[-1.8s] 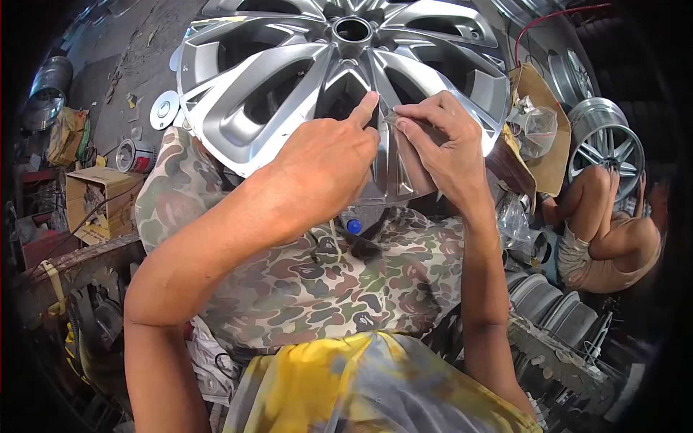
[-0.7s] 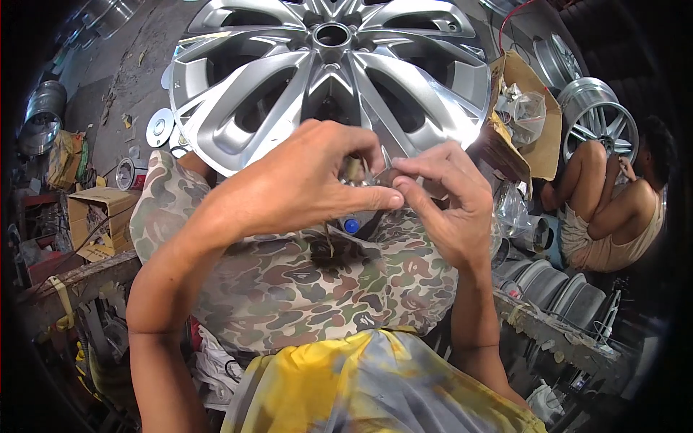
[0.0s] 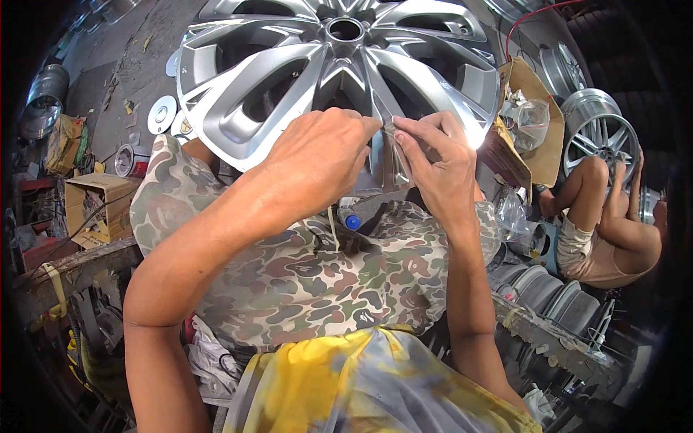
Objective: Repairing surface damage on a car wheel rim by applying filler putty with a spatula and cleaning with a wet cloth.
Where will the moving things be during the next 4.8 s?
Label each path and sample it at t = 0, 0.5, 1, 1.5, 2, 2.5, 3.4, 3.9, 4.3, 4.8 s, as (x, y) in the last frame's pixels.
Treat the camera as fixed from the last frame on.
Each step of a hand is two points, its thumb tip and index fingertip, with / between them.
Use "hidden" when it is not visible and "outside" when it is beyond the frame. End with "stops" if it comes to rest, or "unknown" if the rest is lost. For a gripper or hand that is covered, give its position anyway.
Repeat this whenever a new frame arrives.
thin flat metal blade: (392, 129) (392, 148) (390, 149) (392, 164) (392, 167) (392, 181) (407, 139) (389, 110) (390, 124) (388, 124)
left hand: (361, 153)/(367, 128) (358, 168)/(366, 145) (355, 176)/(362, 154) (354, 194)/(363, 176) (360, 248)/(387, 199) (343, 263)/(381, 194) (353, 250)/(373, 225) (342, 248)/(356, 222) stops
right hand: (404, 137)/(402, 118) (404, 153)/(399, 136) (403, 154)/(399, 136) (404, 175)/(402, 154) (404, 176)/(402, 155) (402, 192)/(400, 172) (414, 144)/(412, 125) (401, 115)/(397, 100) (402, 133)/(400, 117) (400, 132)/(398, 113)

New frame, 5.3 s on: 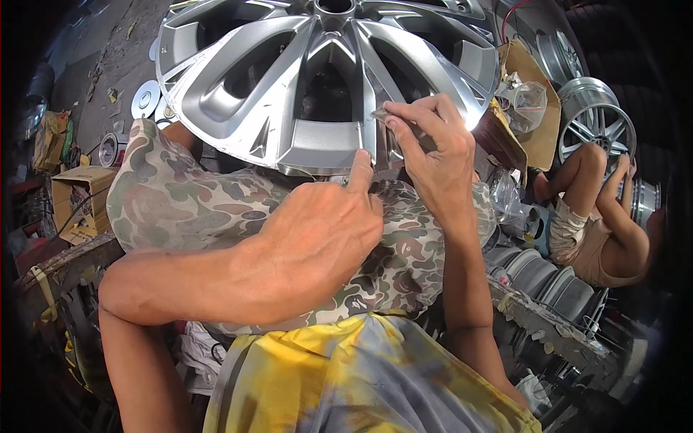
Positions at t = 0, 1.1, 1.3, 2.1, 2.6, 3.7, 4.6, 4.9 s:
thin flat metal blade: (382, 115) (451, 134) (439, 177) (404, 201) (383, 215) (408, 199) (396, 199) (388, 198)
left hand: (327, 235)/(344, 207) (349, 138)/(354, 133) (364, 210)/(367, 195) (366, 270)/(391, 256) (311, 207)/(287, 196) (396, 244)/(369, 235) (386, 243)/(360, 238) (378, 244)/(356, 238)
right hand: (394, 122)/(393, 106) (452, 141)/(453, 136) (446, 186)/(443, 179) (379, 266)/(394, 259) (387, 224)/(386, 218) (405, 184)/(412, 158) (396, 186)/(401, 161) (389, 187)/(396, 164)

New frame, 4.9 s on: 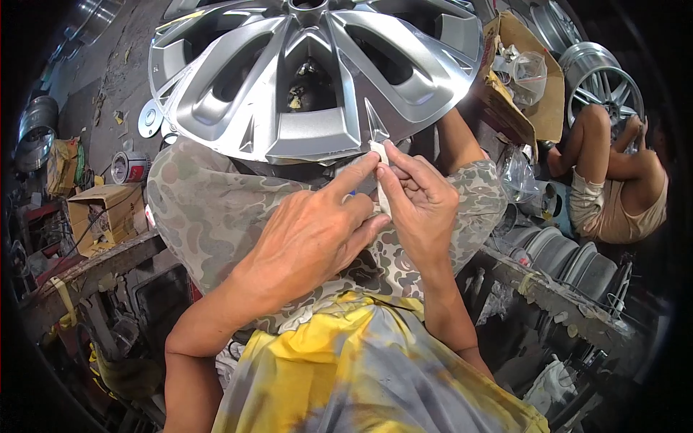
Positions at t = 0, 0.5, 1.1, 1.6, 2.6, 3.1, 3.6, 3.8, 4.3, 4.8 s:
thin flat metal blade: (382, 180) (394, 204) (396, 113) (379, 92) (380, 96) (381, 101) (383, 103) (384, 104) (388, 113) (390, 115)
left hand: (374, 227)/(351, 222) (384, 213)/(374, 207) (373, 193)/(363, 188) (373, 203)/(368, 193) (372, 207)/(364, 197) stops
right hand: (382, 169)/(386, 144) (399, 218)/(410, 183) (408, 116)/(407, 102) (390, 99)/(386, 82) (391, 103)/(386, 88) (395, 108)/(389, 92) (396, 111)/(391, 95) (396, 111)/(391, 95) (401, 119)/(393, 102) (402, 125)/(397, 107)

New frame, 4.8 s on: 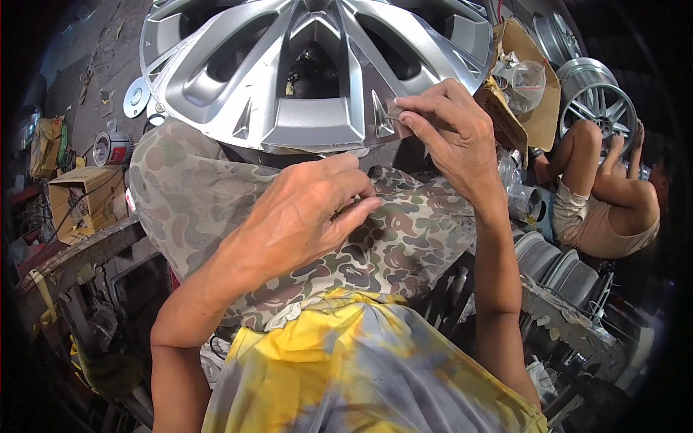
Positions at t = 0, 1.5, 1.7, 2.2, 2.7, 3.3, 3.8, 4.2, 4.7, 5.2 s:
thin flat metal blade: (394, 110) (397, 133) (421, 139) (398, 166) (377, 191) (372, 178) (361, 173) (362, 160) (360, 163) (357, 146)
left hand: (369, 205)/(362, 194) (369, 207)/(363, 195) (382, 206)/(373, 189) (367, 194)/(353, 188) (333, 161)/(331, 152) (322, 153)/(336, 143) (327, 183)/(331, 173) (322, 174)/(328, 163) (322, 173)/(329, 164) (322, 157)/(325, 149)
right hand: (406, 122)/(402, 104) (408, 138)/(408, 120) (423, 154)/(425, 130) (384, 230)/(391, 216) (371, 182)/(389, 156) (364, 174)/(391, 144) (356, 166)/(384, 143) (355, 155)/(382, 132) (348, 171)/(384, 134) (347, 154)/(382, 117)

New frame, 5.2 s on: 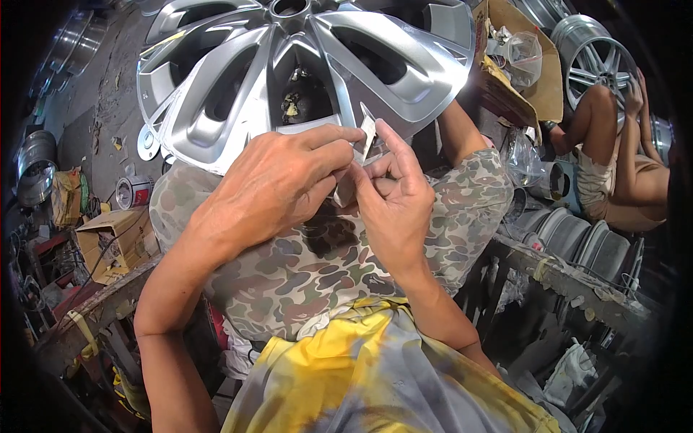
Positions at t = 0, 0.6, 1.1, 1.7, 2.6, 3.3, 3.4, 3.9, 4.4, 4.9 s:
thin flat metal blade: (358, 158) (357, 148) (388, 181) (396, 87) (371, 97) (369, 98) (371, 99) (369, 103) (383, 133) (368, 149)
left hand: (324, 175)/(325, 167) (322, 165)/(322, 159) (375, 172)/(362, 170) (356, 166)/(351, 155) (368, 185)/(353, 177) (367, 185)/(354, 177) (367, 185)/(353, 177) (365, 183)/(354, 175) (287, 118)/(294, 113) (318, 180)/(313, 167)
right hand: (349, 167)/(377, 125) (350, 157)/(375, 114) (387, 200)/(391, 156) (399, 97)/(394, 76) (382, 100)/(379, 85) (382, 102)/(376, 86) (383, 104)/(377, 88) (383, 107)/(377, 91) (398, 136)/(394, 115) (382, 159)/(380, 136)

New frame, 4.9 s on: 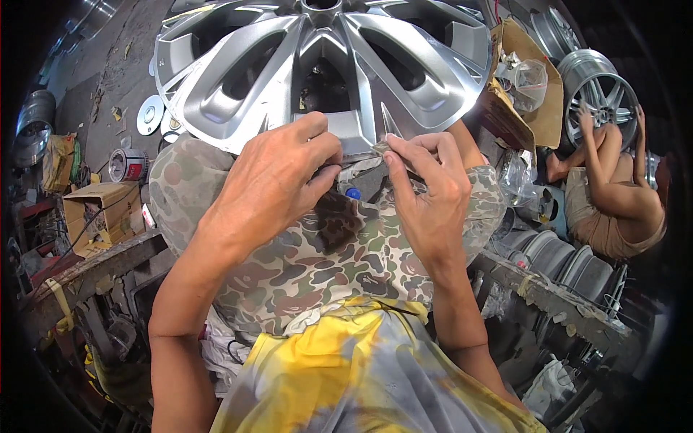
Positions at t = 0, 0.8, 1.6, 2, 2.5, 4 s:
thin flat metal blade: (382, 148) (404, 130) (381, 99) (467, 145) (398, 177) (373, 173)
crumpled wad of yellowish masking tape: hidden (300, 148) (302, 178) (303, 192) (112, 209) hidden
left hand: (330, 172)/(327, 158) (349, 145)/(323, 143) (363, 180)/(349, 160) (338, 191)/(325, 178) (80, 200)/(96, 227) (352, 233)/(344, 226)
right hand: (395, 159)/(396, 137) (415, 140)/(419, 121) (394, 105)/(392, 87) (467, 153)/(462, 149) (396, 190)/(396, 185) (371, 178)/(366, 182)

